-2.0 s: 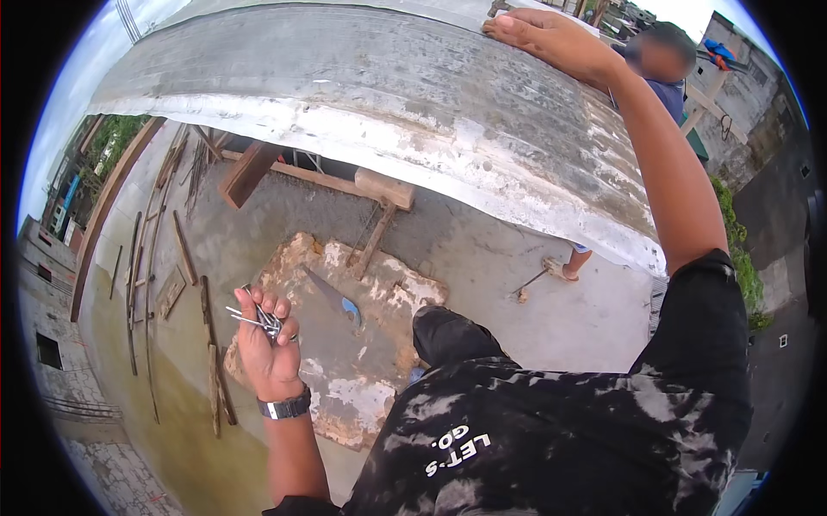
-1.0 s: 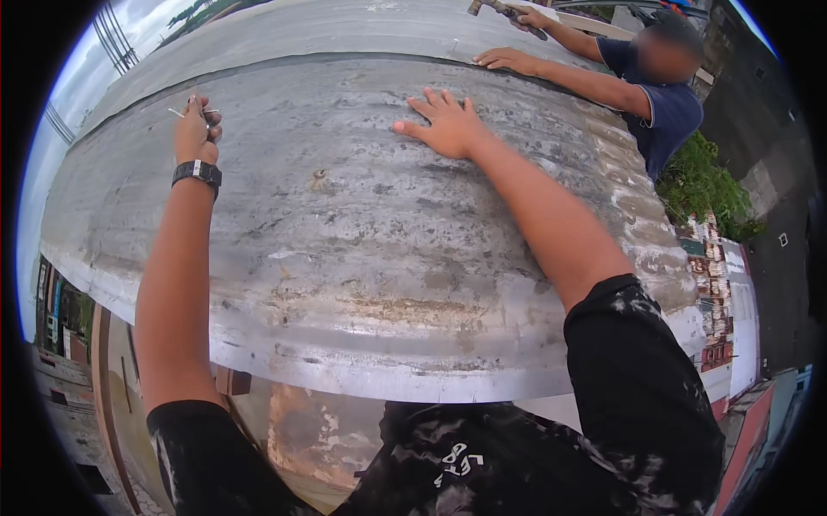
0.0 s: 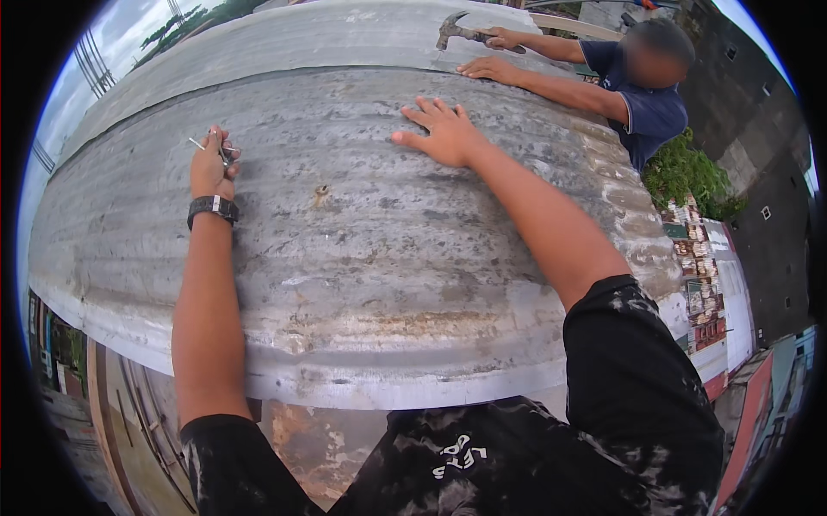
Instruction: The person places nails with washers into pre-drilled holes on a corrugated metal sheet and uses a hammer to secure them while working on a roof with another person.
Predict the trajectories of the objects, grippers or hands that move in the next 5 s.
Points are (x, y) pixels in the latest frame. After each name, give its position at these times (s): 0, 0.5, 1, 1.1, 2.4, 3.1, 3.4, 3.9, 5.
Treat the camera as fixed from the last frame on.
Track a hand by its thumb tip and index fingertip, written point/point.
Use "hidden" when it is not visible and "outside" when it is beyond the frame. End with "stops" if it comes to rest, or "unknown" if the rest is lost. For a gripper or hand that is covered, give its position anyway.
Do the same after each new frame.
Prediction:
bunch of roofing nails: (224, 155) (239, 152) (259, 149) (259, 149) (330, 130) (340, 138) (343, 138) (343, 137) (353, 146)
left hand: (215, 121)/(224, 131) (230, 121)/(241, 129) (255, 116)/(264, 126) (257, 118)/(266, 128) (335, 89)/(338, 106) (354, 104)/(356, 122) (355, 104)/(357, 123) (356, 104)/(356, 122) (373, 118)/(373, 133)

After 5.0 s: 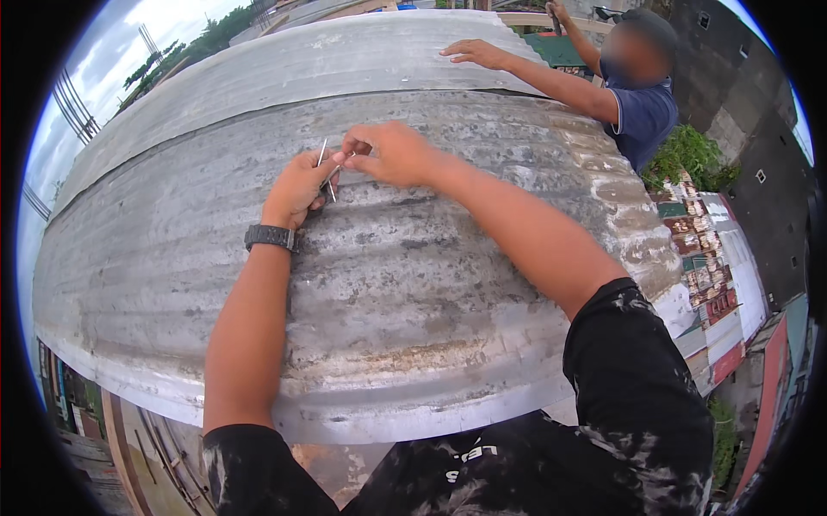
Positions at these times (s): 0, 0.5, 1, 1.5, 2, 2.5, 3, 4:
bunch of roofing nails: (326, 181) (323, 178) (327, 179) (318, 172) (337, 186) (342, 189) (347, 192) (338, 191)
roofing nail with washer: (344, 159) (441, 101) (418, 20) hidden hidden hidden hidden hidden
left hand: (342, 149)/(344, 164) (335, 150)/(343, 159) (338, 147)/(347, 157) (315, 135)/(331, 148) (324, 141)/(342, 152) (335, 143)/(354, 156) (339, 147)/(357, 162) (320, 146)/(336, 159)
right hand: (349, 161)/(352, 147) (439, 96)/(446, 100) (417, 58)/(434, 34) (354, 178)/(352, 143) (337, 179)/(344, 169) (356, 178)/(363, 177) (357, 151)/(361, 158) (347, 167)/(363, 181)

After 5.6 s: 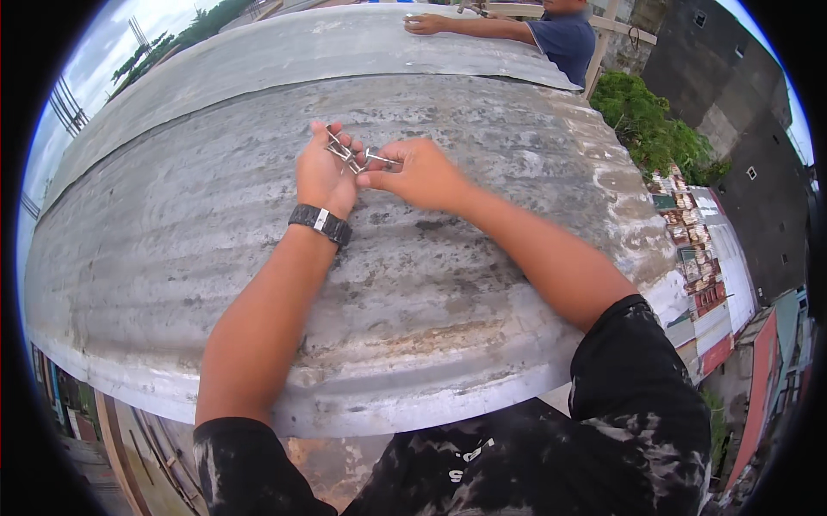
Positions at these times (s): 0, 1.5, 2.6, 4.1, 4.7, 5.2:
bunch of roofing nails: (342, 152) (356, 140) (364, 150) (352, 164) stops
roofing nail with washer: (379, 159) (459, 113) (457, 114) hidden (450, 113) (449, 113)
left hand: (318, 117)/(341, 124) (364, 114)/(370, 132) (360, 124)/(373, 129) (352, 123)/(362, 132) (353, 122)/(363, 131) unknown
right hand: (366, 176)/(380, 175) (452, 111)/(462, 111) (449, 111)/(459, 112) unknown

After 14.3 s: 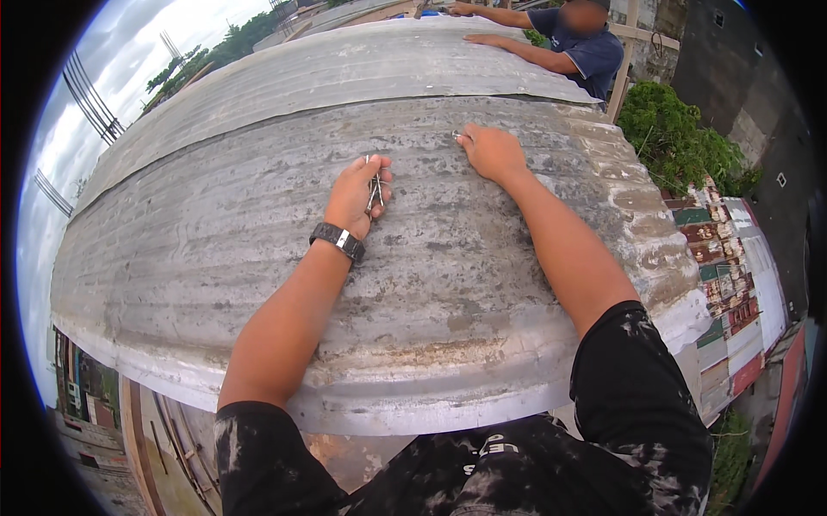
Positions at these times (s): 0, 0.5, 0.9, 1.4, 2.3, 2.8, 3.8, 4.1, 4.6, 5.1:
bunch of roofing nails: (375, 192) (377, 191) (376, 189) (291, 140) (280, 168) (322, 185) (327, 200) (333, 205) (350, 204) (359, 199)
roofing nail with washer: (463, 137) (462, 136) (462, 136) (487, 134) (536, 104) hidden hidden hidden hidden hidden
left hand: (376, 152)/(386, 160) (376, 153)/(386, 161) (377, 150)/(387, 158) (292, 129)/(299, 140) (289, 153)/(298, 161) (336, 173)/(342, 184) (318, 154)/(340, 175) (314, 151)/(347, 176) (342, 157)/(361, 182) (358, 170)/(368, 182)
right hand: (461, 135)/(471, 135) (461, 134)/(472, 135) (463, 134)/(473, 136) (475, 132)/(484, 130) (534, 89)/(523, 94) (361, 165)/(371, 157) (349, 190)/(355, 171) (333, 184)/(335, 164) (356, 177)/(353, 161) (374, 162)/(364, 147)

